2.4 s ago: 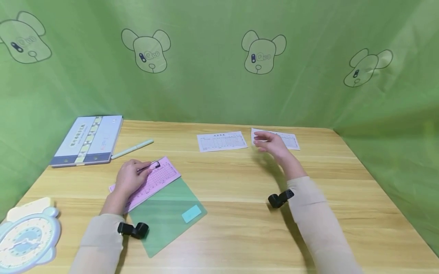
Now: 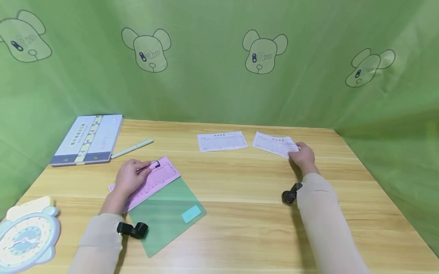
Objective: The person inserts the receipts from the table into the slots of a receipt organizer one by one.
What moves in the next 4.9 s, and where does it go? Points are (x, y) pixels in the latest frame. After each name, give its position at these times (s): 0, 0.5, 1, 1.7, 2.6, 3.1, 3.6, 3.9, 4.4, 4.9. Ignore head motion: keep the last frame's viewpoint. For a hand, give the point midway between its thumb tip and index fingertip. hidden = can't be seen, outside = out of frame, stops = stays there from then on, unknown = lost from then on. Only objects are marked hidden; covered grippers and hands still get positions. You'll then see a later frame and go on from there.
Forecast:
white paper receipt: (276, 145) (282, 143) (259, 139) (201, 170) (164, 185) (153, 190) (152, 189) (150, 186) stops
right hand: (303, 148) (312, 150) (290, 147) (239, 160) (202, 169) (191, 174) (189, 173) (187, 171) (185, 170) (189, 171)

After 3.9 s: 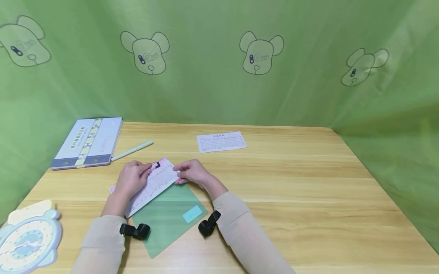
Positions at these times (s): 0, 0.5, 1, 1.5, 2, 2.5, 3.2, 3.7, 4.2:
right hand: (187, 172) (185, 170) (189, 172) (214, 165) (243, 146) (250, 136) (248, 140) (247, 143) (250, 145)

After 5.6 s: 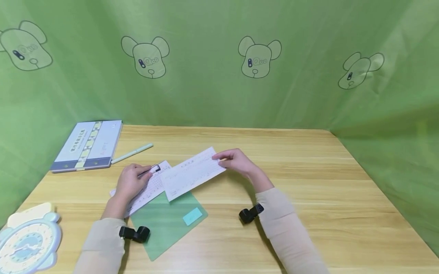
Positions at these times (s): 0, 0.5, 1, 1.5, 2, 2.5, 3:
white paper receipt: (193, 174) (174, 187) (160, 192) (153, 193) (151, 192) (150, 189) (149, 187)
right hand: (227, 160) (209, 170) (195, 174) (190, 176) (187, 176) (185, 174) (183, 172)

